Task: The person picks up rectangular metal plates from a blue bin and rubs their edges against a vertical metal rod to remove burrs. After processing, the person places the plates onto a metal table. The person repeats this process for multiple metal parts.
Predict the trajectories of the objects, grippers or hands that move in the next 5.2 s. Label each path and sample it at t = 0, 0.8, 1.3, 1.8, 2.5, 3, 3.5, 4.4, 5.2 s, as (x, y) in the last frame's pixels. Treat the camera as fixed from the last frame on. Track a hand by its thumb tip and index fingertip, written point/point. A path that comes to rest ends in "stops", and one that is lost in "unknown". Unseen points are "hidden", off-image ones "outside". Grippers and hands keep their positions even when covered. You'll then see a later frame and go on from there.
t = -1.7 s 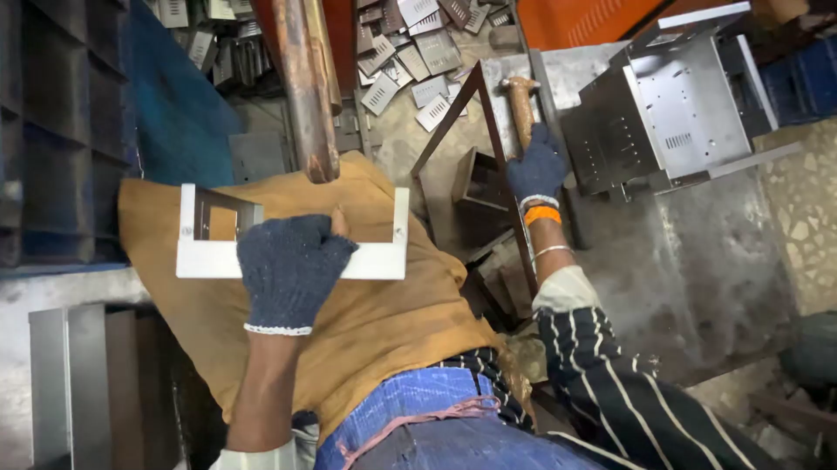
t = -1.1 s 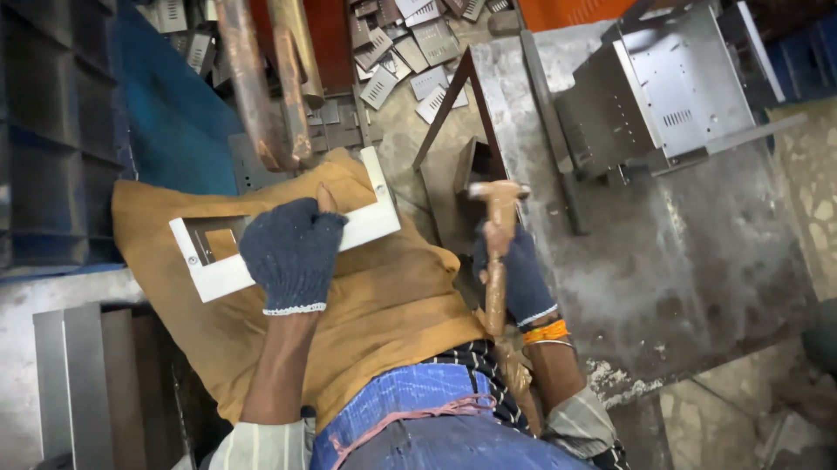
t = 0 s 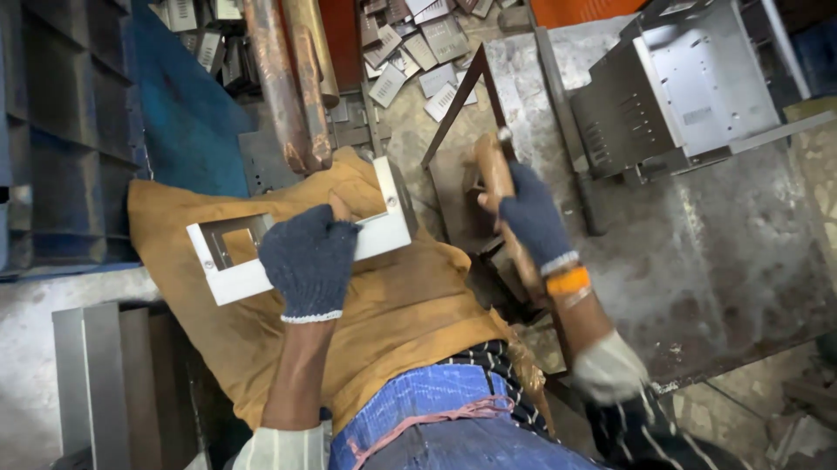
wooden-handled hammer: (505, 198) (530, 139) stops
folded sheet-metal housing: (301, 243) (157, 220) (157, 199) (166, 185) (163, 148) (166, 201) (375, 261) (795, 75) (571, 160)
folded sheet-metal housing: (102, 385) (102, 385) (102, 385) (102, 385) (102, 385) (102, 385) (102, 385) hidden outside
left hand: (344, 198)/(340, 224) (267, 167)/(253, 199) (279, 184)/(255, 186) (293, 163)/(268, 169) (293, 132)/(273, 133) (287, 170)/(261, 181) (448, 221)/(436, 254) (494, 235)/(493, 222) (98, 464)/outside
right hand: (484, 198)/(494, 174) (355, 218)/(342, 140) (334, 219)/(343, 126) (342, 211)/(345, 121) (377, 120)/(356, 83) (356, 203)/(363, 127) (495, 157)/(463, 185) (646, 78)/(665, 59) (188, 380)/(179, 364)

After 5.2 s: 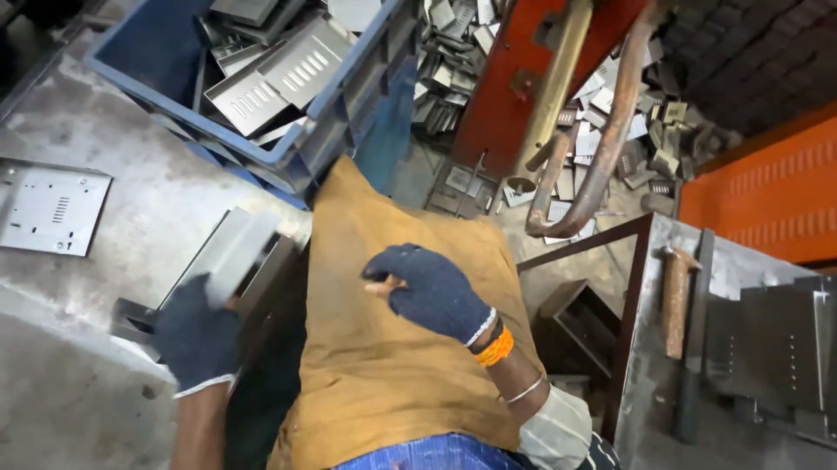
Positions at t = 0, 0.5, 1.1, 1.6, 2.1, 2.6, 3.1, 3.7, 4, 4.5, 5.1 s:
folded sheet-metal housing: (216, 281) (218, 215) (398, 240) (413, 211) (481, 189) (813, 243) (652, 225) (648, 224) (658, 228) (680, 196) (701, 176)
small louvered metal plate: (249, 101) (249, 101) (245, 90) (267, 65) (311, 311) (390, 320) (455, 239) (503, 233) (503, 237) (519, 200) (531, 162)
left hand: (235, 301)/(207, 276) (253, 252)/(174, 190) (289, 89)/(291, 81) (261, 60)/(240, 29) (292, 215)/(346, 205) (413, 273)/(442, 272) (442, 186)/(479, 218) (497, 174)/(527, 197) (498, 185)/(539, 196) (564, 249)/(517, 165) (573, 213)/(527, 138)
right hand: (371, 290)/(372, 275) (349, 275)/(352, 242) (426, 294)/(446, 279) (425, 277)/(456, 268) (470, 291)/(507, 283) (792, 306)/(785, 272) (620, 290)/(623, 256) (598, 291)/(610, 267) (603, 289)/(623, 267) (623, 261)/(624, 237) (641, 229)/(628, 208)

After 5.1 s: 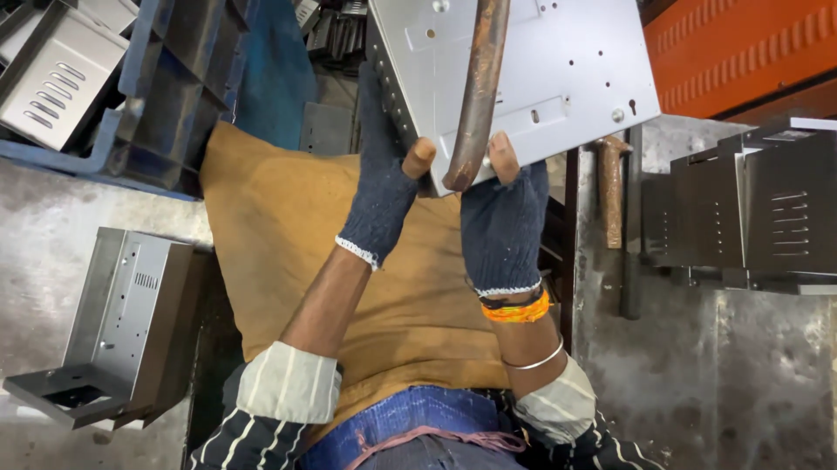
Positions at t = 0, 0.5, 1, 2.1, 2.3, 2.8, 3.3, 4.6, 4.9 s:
folded sheet-metal housing: (517, 76) (526, 72) (534, 78) (504, 106) (517, 121) (532, 146) (521, 128) (536, 90) (523, 67)
left hand: (434, 149)/(368, 70) (438, 142)/(378, 64) (375, 122)/(423, 115) (373, 157)/(383, 112) (395, 177)/(408, 124) (297, 123)/(327, 111) (403, 189)/(416, 142) (412, 176)/(422, 145) (456, 185)/(435, 118)
right hand: (505, 145)/(492, 122) (506, 144)/(502, 109) (509, 163)/(535, 115) (544, 179)/(525, 131) (562, 178)/(541, 141) (561, 213)/(551, 166) (572, 177)/(550, 145) (582, 123)/(573, 86) (583, 86)/(563, 60)

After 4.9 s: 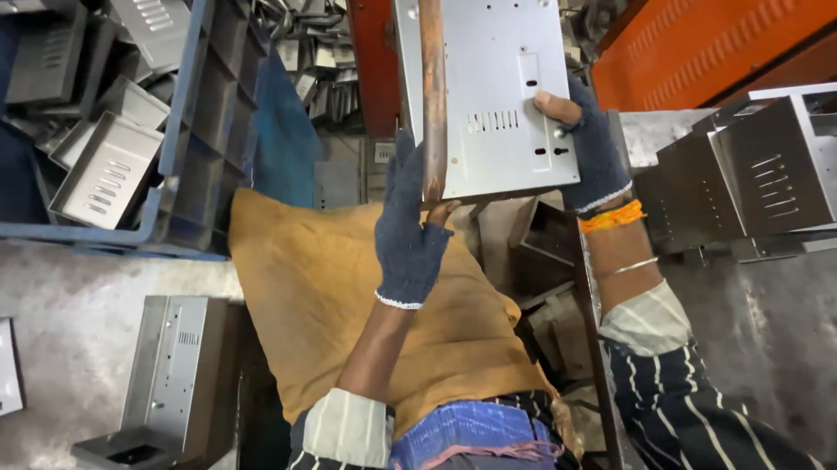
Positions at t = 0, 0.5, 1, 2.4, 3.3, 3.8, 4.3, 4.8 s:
wooden-handled hammer: (612, 188) (612, 188) (612, 188) (612, 188) (606, 169) (675, 243) (689, 226) (630, 194)
folded sheet-metal housing: (489, 91) (470, 93) (445, 98) (481, 140) (502, 243) (521, 242) (527, 245) (517, 243)
small louvered metal plate: hidden hidden hidden (451, 227) (502, 246) (521, 245) (526, 249) (516, 246)
left hand: (450, 203)/(420, 148) (440, 212)/(403, 161) (381, 216)/(386, 210) (413, 218)/(405, 200) (496, 219)/(499, 218) (518, 216)/(519, 216) (524, 220)/(523, 220) (512, 215)/(512, 217)
right hand: (545, 97)/(526, 78) (524, 101)/(505, 71) (498, 119)/(483, 86) (529, 168)/(520, 160) (579, 195)/(600, 194) (634, 237)/(622, 224) (611, 234)/(596, 219) (600, 206)/(618, 186)

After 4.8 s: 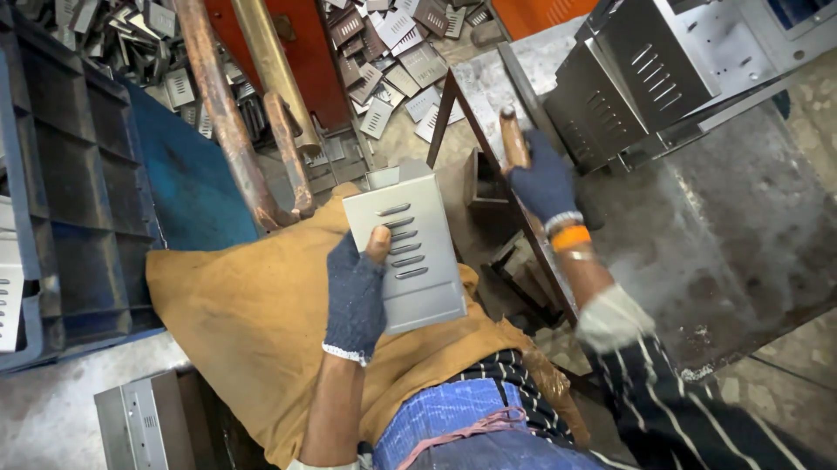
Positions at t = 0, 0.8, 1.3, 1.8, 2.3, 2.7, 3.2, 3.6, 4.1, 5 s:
folded sheet-metal housing: (404, 252) (372, 250) (386, 183) (397, 176) (364, 148) (344, 270) (204, 256) (180, 232) (182, 223) (205, 186)
small louvered metal plate: (404, 256) (284, 284) (262, 222) (265, 220) (249, 207) (276, 316) (323, 220) (317, 198) (322, 194) (325, 190)
left hand: (383, 229)/(396, 223) (303, 301)/(253, 233) (297, 266)/(233, 161) (294, 270)/(246, 162) (281, 239)/(228, 150) (183, 362)/(212, 278) (238, 214)/(215, 253) (234, 195)/(213, 202) (237, 191)/(216, 204) (253, 174)/(225, 184)
right hand: (503, 168)/(516, 141) (349, 202)/(395, 226) (331, 152)/(381, 177) (337, 156)/(383, 174) (300, 130)/(342, 143) (348, 202)/(381, 245) (335, 248)/(324, 182) (310, 252)/(311, 154) (313, 241)/(312, 159) (339, 178)/(316, 138)

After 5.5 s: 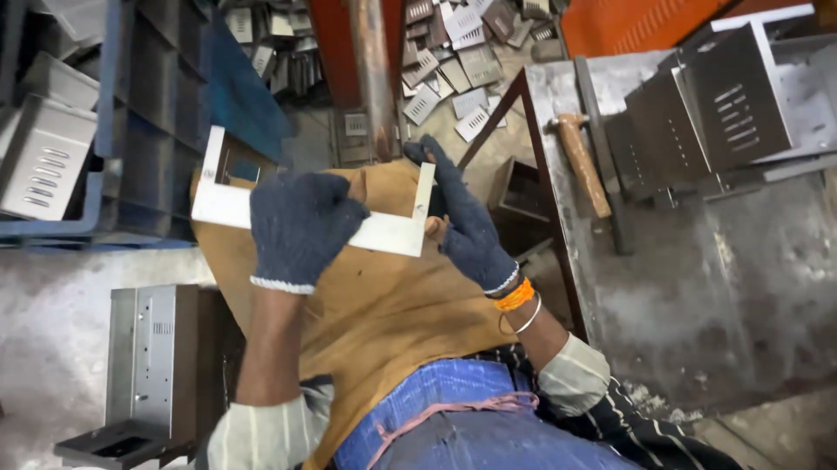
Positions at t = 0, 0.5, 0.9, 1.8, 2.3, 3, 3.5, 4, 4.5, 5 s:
folded sheet-metal housing: (314, 215) (806, 173) outside (535, 151) stops
folded sheet-metal housing: (146, 372) (146, 372) (146, 372) (146, 372) (146, 372) (57, 386) (246, 201) (282, 224) (255, 160) (561, 41)
small louvered metal plate: (46, 163) (46, 163) (46, 163) (46, 163) (46, 163) (46, 163) (46, 163) (65, 148) (79, 181) (281, 182)
left hand: (365, 201)/(345, 203) (673, 273)/(662, 234) (674, 222)/(674, 212) (575, 186)/(574, 179) (258, 202)/(248, 192) (78, 410)/(13, 385) outside (95, 174)/(81, 176) (94, 185)/(107, 168) (278, 205)/(295, 185)
right hand: (417, 224)/(434, 143) (823, 184)/(790, 188) outside (731, 139)/(725, 153) (329, 238)/(334, 232) (148, 397)/(95, 369) (286, 257)/(303, 214) (318, 266)/(333, 219) (290, 249)/(322, 224) (551, 91)/(550, 69)

